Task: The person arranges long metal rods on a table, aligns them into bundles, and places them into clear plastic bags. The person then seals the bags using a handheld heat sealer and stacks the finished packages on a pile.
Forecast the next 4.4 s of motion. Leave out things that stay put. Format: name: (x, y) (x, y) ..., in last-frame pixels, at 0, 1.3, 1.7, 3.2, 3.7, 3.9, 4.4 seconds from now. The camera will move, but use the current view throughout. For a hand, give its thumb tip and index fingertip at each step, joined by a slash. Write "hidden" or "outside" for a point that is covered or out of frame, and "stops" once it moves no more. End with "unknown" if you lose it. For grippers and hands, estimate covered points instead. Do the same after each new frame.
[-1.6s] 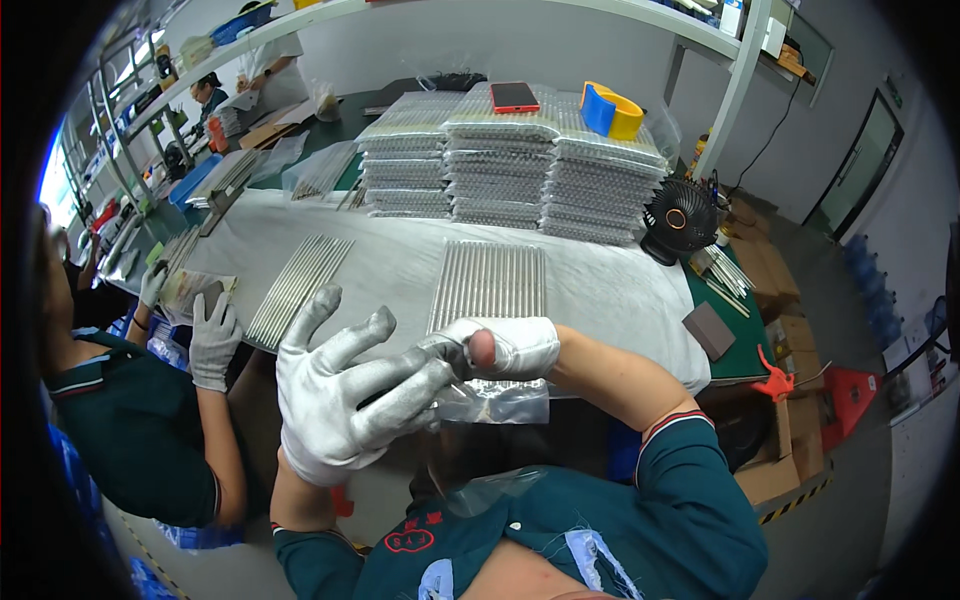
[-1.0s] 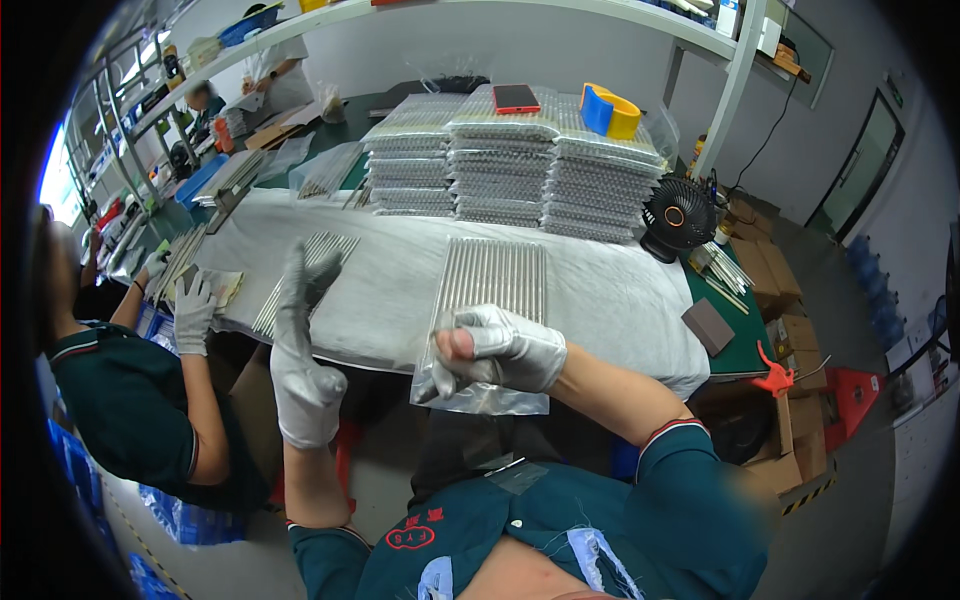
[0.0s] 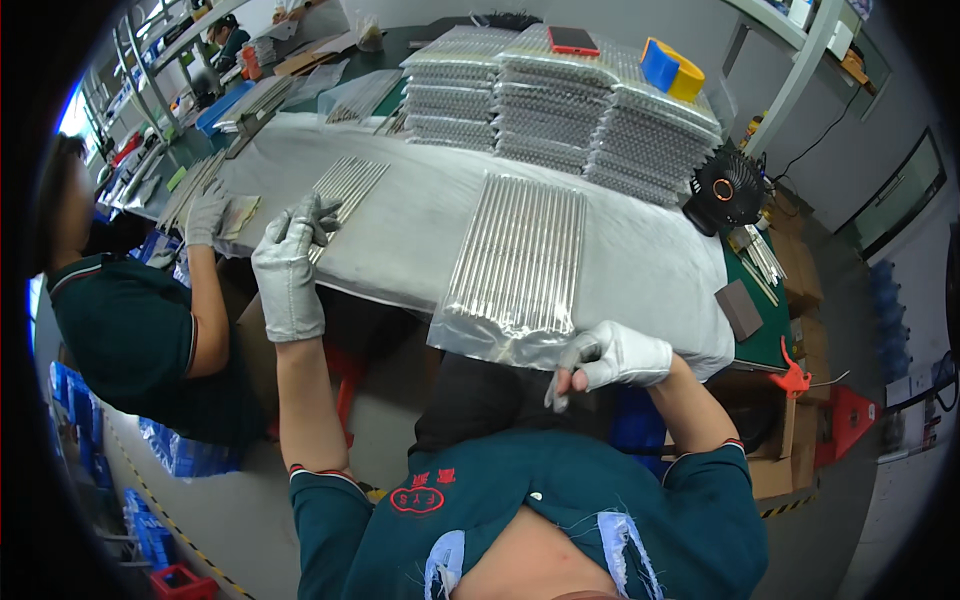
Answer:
left hand: (308, 202)/(330, 210) (339, 338)/(323, 309) (499, 405)/(494, 338) (526, 380)/(522, 347) (441, 350)/(452, 335) (443, 371)/(450, 359) (436, 318)/(439, 282)
right hand: (572, 388)/(563, 390) (656, 377)/(668, 342) (540, 416)/(528, 345) (562, 395)/(553, 355) (595, 374)/(585, 360) (601, 389)/(593, 379) (592, 340)/(613, 352)

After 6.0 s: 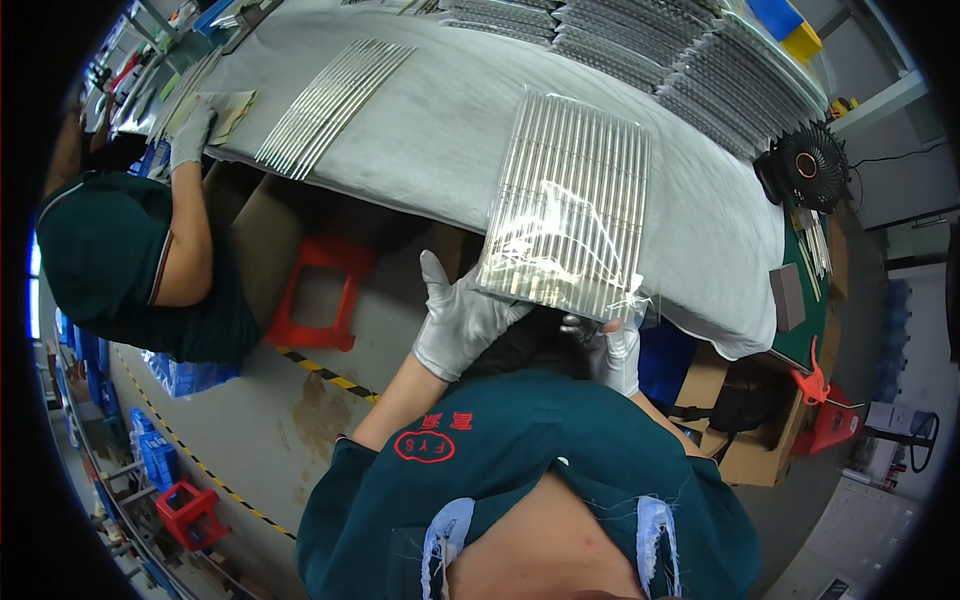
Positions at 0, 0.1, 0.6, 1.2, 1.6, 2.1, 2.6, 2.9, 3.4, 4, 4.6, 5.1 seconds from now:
clear plastic bag of metal rods: (573, 202) (569, 204) (555, 202) (560, 200) (561, 200) (562, 202) (565, 195) (563, 193) (561, 195) (564, 209) (563, 228) (478, 17)
left hand: (427, 249)/(513, 239) (443, 257)/(523, 245) (539, 278)/(567, 292) (424, 236)/(472, 246) (419, 219)/(455, 235) (468, 228)/(448, 226) (499, 276)/(497, 197) (440, 213)/(464, 225) (480, 209)/(493, 231) (514, 253)/(524, 260) (518, 295)/(530, 263) (409, 103)/(428, 77)
right hand: (622, 321)/(595, 286) (608, 325)/(588, 283) (669, 324)/(634, 309) (578, 284)/(541, 283) (495, 289)/(455, 301) (514, 301)/(499, 278) (576, 330)/(556, 309) (666, 308)/(579, 282) (674, 303)/(576, 284) (604, 302)/(572, 278) (610, 333)/(590, 296) (573, 144)/(538, 103)

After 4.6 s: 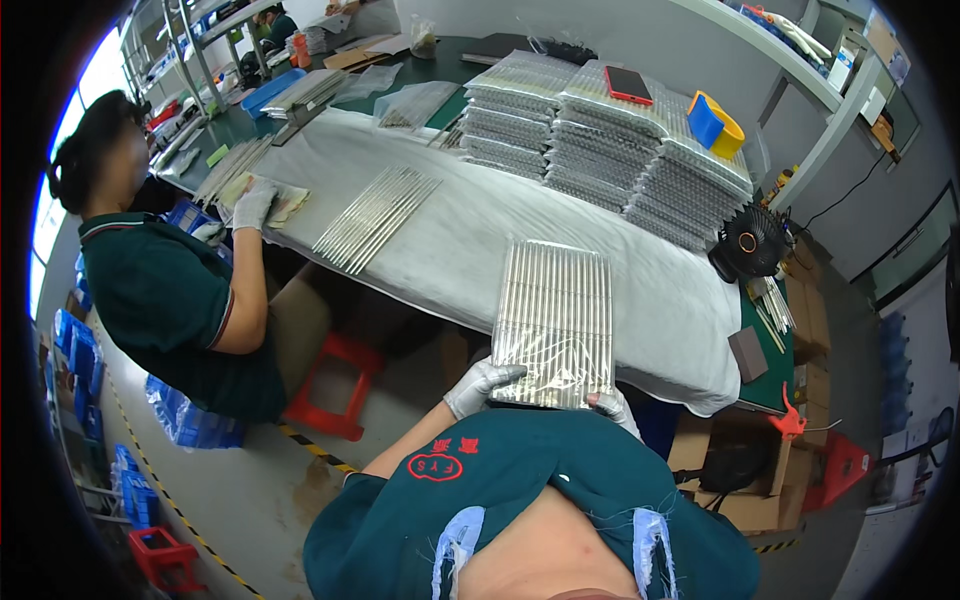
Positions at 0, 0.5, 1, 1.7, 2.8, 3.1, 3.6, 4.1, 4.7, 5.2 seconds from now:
clear plastic bag of metal rods: (554, 322) (496, 174) (523, 55) (524, 72) stops
bundle of metal rods: (447, 135) (447, 135) (447, 135) (447, 135) (455, 135) (457, 132) (469, 125) (465, 124) (452, 124) (403, 94)
left hand: (521, 371)/(529, 351) (455, 231)/(463, 212) (484, 52)/(496, 58) (419, 93)/(405, 88) (466, 142)/(460, 135) (468, 145)/(469, 139) (479, 135)/(479, 119) (468, 132)/(472, 120) (452, 130)/(450, 126) (414, 105)/(415, 100)
right hand: (593, 398)/(577, 375) (554, 260)/(533, 232) (547, 74)/(540, 68) (541, 111)/(534, 108) (557, 254)/(547, 255) (559, 256)/(549, 257) unknown

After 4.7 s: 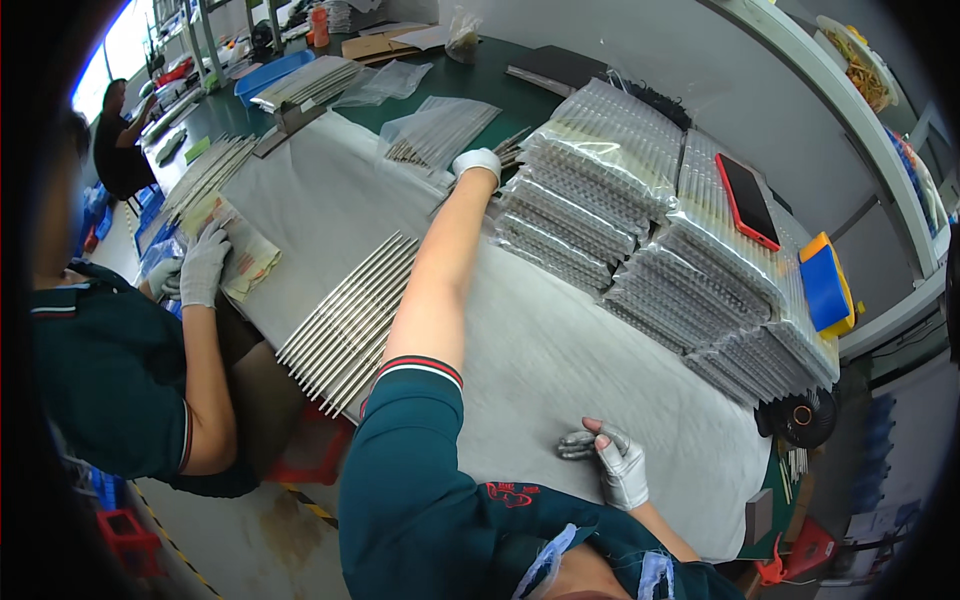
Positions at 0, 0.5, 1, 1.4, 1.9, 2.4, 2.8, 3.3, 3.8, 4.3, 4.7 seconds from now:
bundle of metal rods: (487, 165) (427, 136) (697, 414) (656, 393) (606, 491) (601, 493) (629, 494) (624, 495) (623, 487) (619, 503) (617, 495)
left hand: (487, 173)/(485, 165) (442, 156)/(444, 144) (638, 454)/(642, 412) (621, 463)/(614, 448) (608, 515)/(603, 516) (546, 502)/(530, 504) (591, 482)/(581, 457) (585, 582)/(619, 537) (593, 588)/(635, 547) (570, 580)/(597, 528) (560, 558)/(588, 533)
right hand: (597, 435)/(582, 420) (592, 445)/(581, 419) (642, 480)/(682, 411) (627, 413)/(622, 395) (585, 482)/(585, 475) (569, 503)/(568, 468) (622, 518)/(626, 480) (688, 374)/(653, 353) (701, 378)/(661, 355) (645, 499)/(651, 450) (595, 531)/(604, 495)

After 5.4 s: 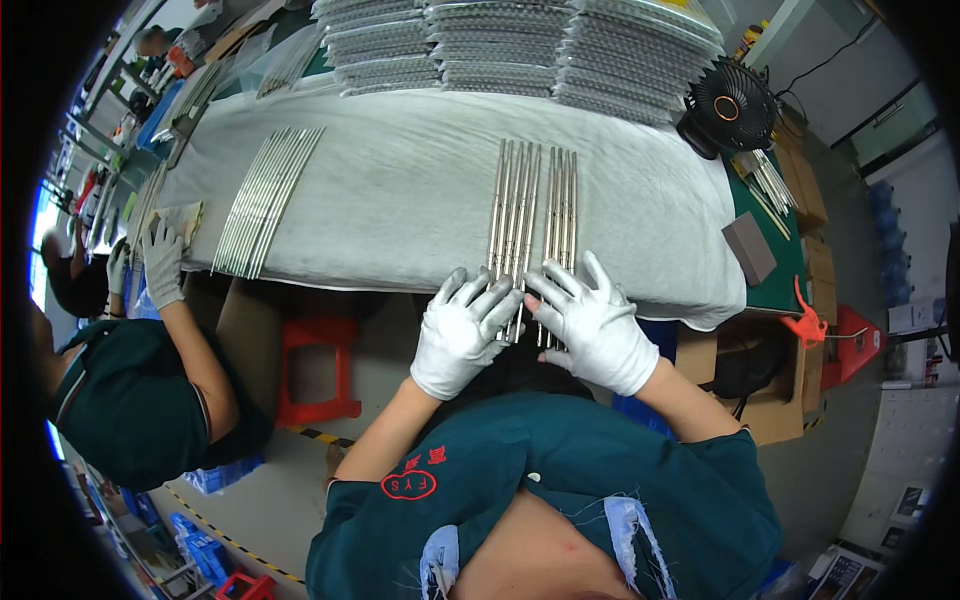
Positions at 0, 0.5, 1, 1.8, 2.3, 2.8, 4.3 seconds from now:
bundle of metal rods: (530, 240) (530, 241) (529, 233) (520, 242) (520, 242) (525, 242) (530, 220)
single metal rod: hidden hidden hidden (477, 80) (446, 213) hidden hidden
pair of metal rods: hidden hidden hidden (556, 62) (618, 206) (579, 253) hidden
left hand: (510, 333)/(520, 290) (502, 338)/(519, 304) (505, 337)/(520, 304) (468, 36)/(482, 49) (461, 140)/(461, 141) (494, 184)/(494, 176) (513, 348)/(520, 285)
right hand: (547, 353)/(534, 302) (544, 350)/(535, 326) (540, 327)/(534, 303) (536, 31)/(528, 43) (613, 138)/(600, 135) (529, 194)/(533, 154) (555, 83)/(530, 93)

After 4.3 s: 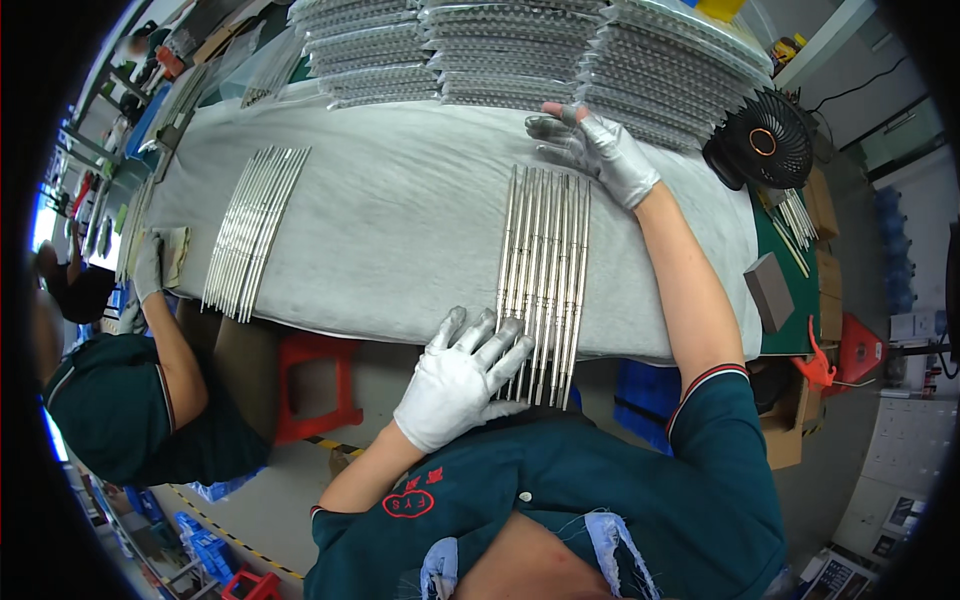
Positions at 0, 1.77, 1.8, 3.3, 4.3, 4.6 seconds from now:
left hand: (520, 402)/(529, 339) (558, 386)/(573, 329) (554, 395)/(573, 340) (519, 281)/(502, 249) (541, 417)/(553, 336) (574, 413)/(595, 355)
right hand: (576, 107)/(543, 111) (573, 123)/(544, 125) (573, 122)/(544, 125) (552, 106)/(515, 112) (568, 115)/(522, 123) (574, 112)/(529, 115)

